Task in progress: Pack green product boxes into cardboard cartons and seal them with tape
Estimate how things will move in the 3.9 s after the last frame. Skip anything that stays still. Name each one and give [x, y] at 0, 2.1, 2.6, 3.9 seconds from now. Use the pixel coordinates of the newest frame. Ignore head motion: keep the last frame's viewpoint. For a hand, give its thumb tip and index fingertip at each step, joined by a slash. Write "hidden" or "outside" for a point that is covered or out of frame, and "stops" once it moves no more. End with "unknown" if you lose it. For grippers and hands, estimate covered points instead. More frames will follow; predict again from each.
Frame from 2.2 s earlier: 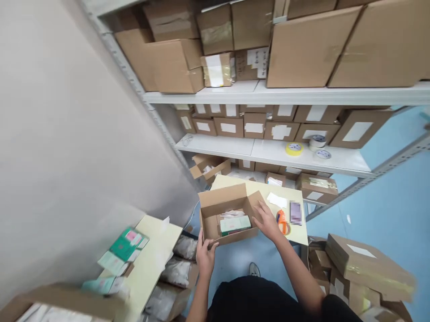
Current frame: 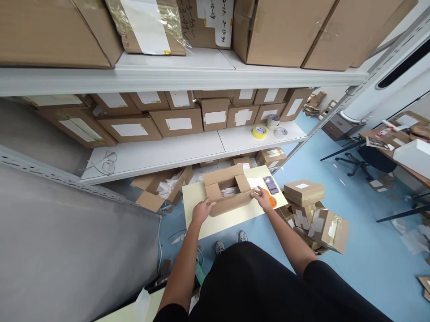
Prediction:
brown cardboard carton: [228, 191] [236, 193] [237, 195] [244, 193]
orange and blue tape dispenser: [270, 199] [272, 194] [252, 182] [255, 186]
left hand: [215, 204]/[213, 200] [241, 199]/[236, 189] [242, 200]/[237, 190] [247, 180]/[246, 181]
right hand: [253, 193]/[255, 187] [271, 197]/[270, 196] [252, 188]/[250, 187] [256, 189]/[255, 191]

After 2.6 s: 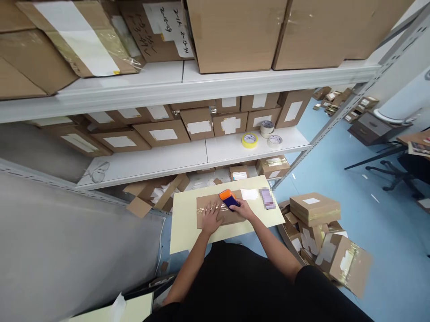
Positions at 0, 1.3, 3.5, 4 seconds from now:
orange and blue tape dispenser: [229, 199] [231, 205] [229, 206] [248, 202]
left hand: [223, 216]/[220, 204] [224, 196]/[224, 198] [199, 207]/[200, 209] [199, 207]/[201, 210]
right hand: [229, 206]/[229, 204] [234, 208]/[235, 208] [228, 205]/[235, 204] [247, 202]/[254, 200]

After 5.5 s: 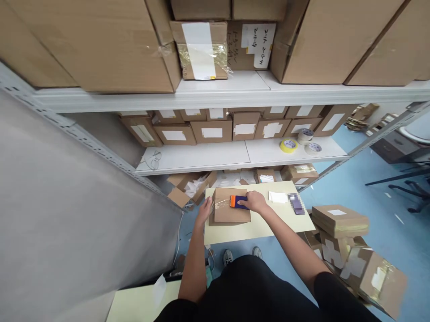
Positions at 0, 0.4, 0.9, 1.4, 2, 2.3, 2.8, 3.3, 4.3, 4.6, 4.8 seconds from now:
brown cardboard carton: [232, 206] [231, 209] [256, 214] [236, 207] [231, 212] [247, 215] [254, 217] [234, 208] [243, 209] stops
orange and blue tape dispenser: [239, 202] [234, 203] [291, 222] [257, 212] [232, 208] [248, 211] [300, 226] [251, 205] [277, 209] [277, 211] [275, 213]
left hand: [212, 199]/[211, 199] [219, 200]/[219, 200] [246, 204]/[246, 205] [218, 196]/[219, 198] [216, 204]/[214, 202] [233, 207]/[231, 205] [238, 207]/[234, 205] [217, 197]/[213, 196] [231, 199]/[229, 195] stops
right hand: [238, 202]/[246, 201] [231, 207]/[240, 199] [291, 222]/[301, 224] [256, 211]/[264, 216] [232, 207]/[237, 206] [250, 211]/[256, 209] [303, 224]/[309, 224] [253, 205]/[259, 204] [280, 206]/[286, 206] [278, 208]/[285, 206] [273, 213]/[278, 212]

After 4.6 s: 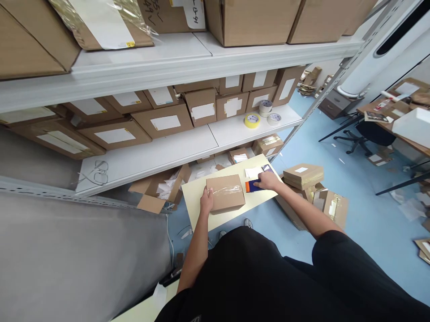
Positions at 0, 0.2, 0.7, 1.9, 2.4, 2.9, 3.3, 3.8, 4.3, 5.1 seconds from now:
brown cardboard carton: [225, 193] [225, 193] [223, 193] [226, 184] [228, 180] stops
white adhesive label: [253, 173] [253, 173] [253, 173] [253, 173] [253, 173] [253, 169] [250, 171] [254, 169] [245, 171] [222, 175]
left hand: [211, 188]/[208, 185] [210, 188]/[207, 185] [209, 188]/[206, 186] [226, 203]/[215, 195] [230, 189]/[221, 183] [250, 173]/[249, 172] [247, 171]/[245, 173] [248, 168]/[248, 171] [241, 168]/[241, 170] [233, 178]/[229, 180]
right hand: [253, 183]/[259, 180] [251, 189]/[255, 187] [257, 193]/[255, 191] [240, 201]/[239, 192] unknown

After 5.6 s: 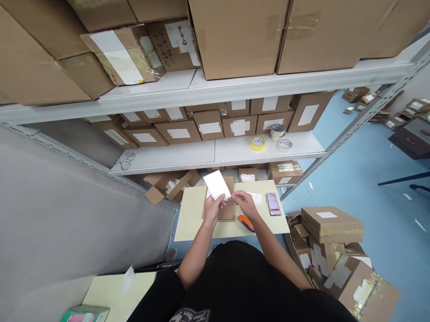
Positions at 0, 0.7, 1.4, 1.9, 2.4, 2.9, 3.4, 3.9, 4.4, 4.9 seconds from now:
white adhesive label: [217, 185] [220, 196] [221, 194] [177, 199] [137, 203] [183, 196] [212, 203] [225, 207] [226, 207] [219, 207]
white label backing paper: hidden hidden hidden [211, 185] [159, 181] hidden hidden hidden hidden hidden
right hand: [232, 196]/[231, 198] [230, 197]/[230, 199] [221, 195]/[224, 198] [215, 186]/[221, 185] [161, 184]/[164, 183] [180, 201]/[184, 206] [210, 209]/[213, 213] [229, 214]/[234, 210] [230, 215]/[234, 210] [219, 212]/[222, 208]

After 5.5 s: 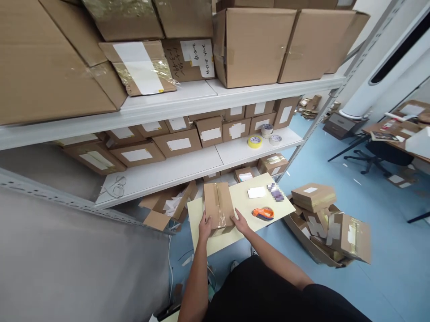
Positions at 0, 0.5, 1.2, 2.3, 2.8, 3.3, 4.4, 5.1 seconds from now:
brown cardboard carton: [218, 207] [256, 191] [352, 220] [277, 255] [277, 255] [277, 255] hidden hidden
orange and blue tape dispenser: [263, 213] [263, 213] [263, 213] [263, 213] [263, 213] [263, 213] hidden [236, 202]
left hand: [211, 215]/[206, 209] [246, 201]/[241, 192] [342, 215]/[335, 206] [305, 200]/[300, 195] [254, 201]/[251, 197] [237, 207]/[235, 203] [242, 203]/[239, 200] [230, 199]/[232, 199]
right hand: [231, 216]/[233, 208] [269, 213]/[273, 202] [372, 239]/[367, 232] [362, 219]/[362, 215] [300, 203]/[303, 195] [268, 198]/[270, 188] unknown

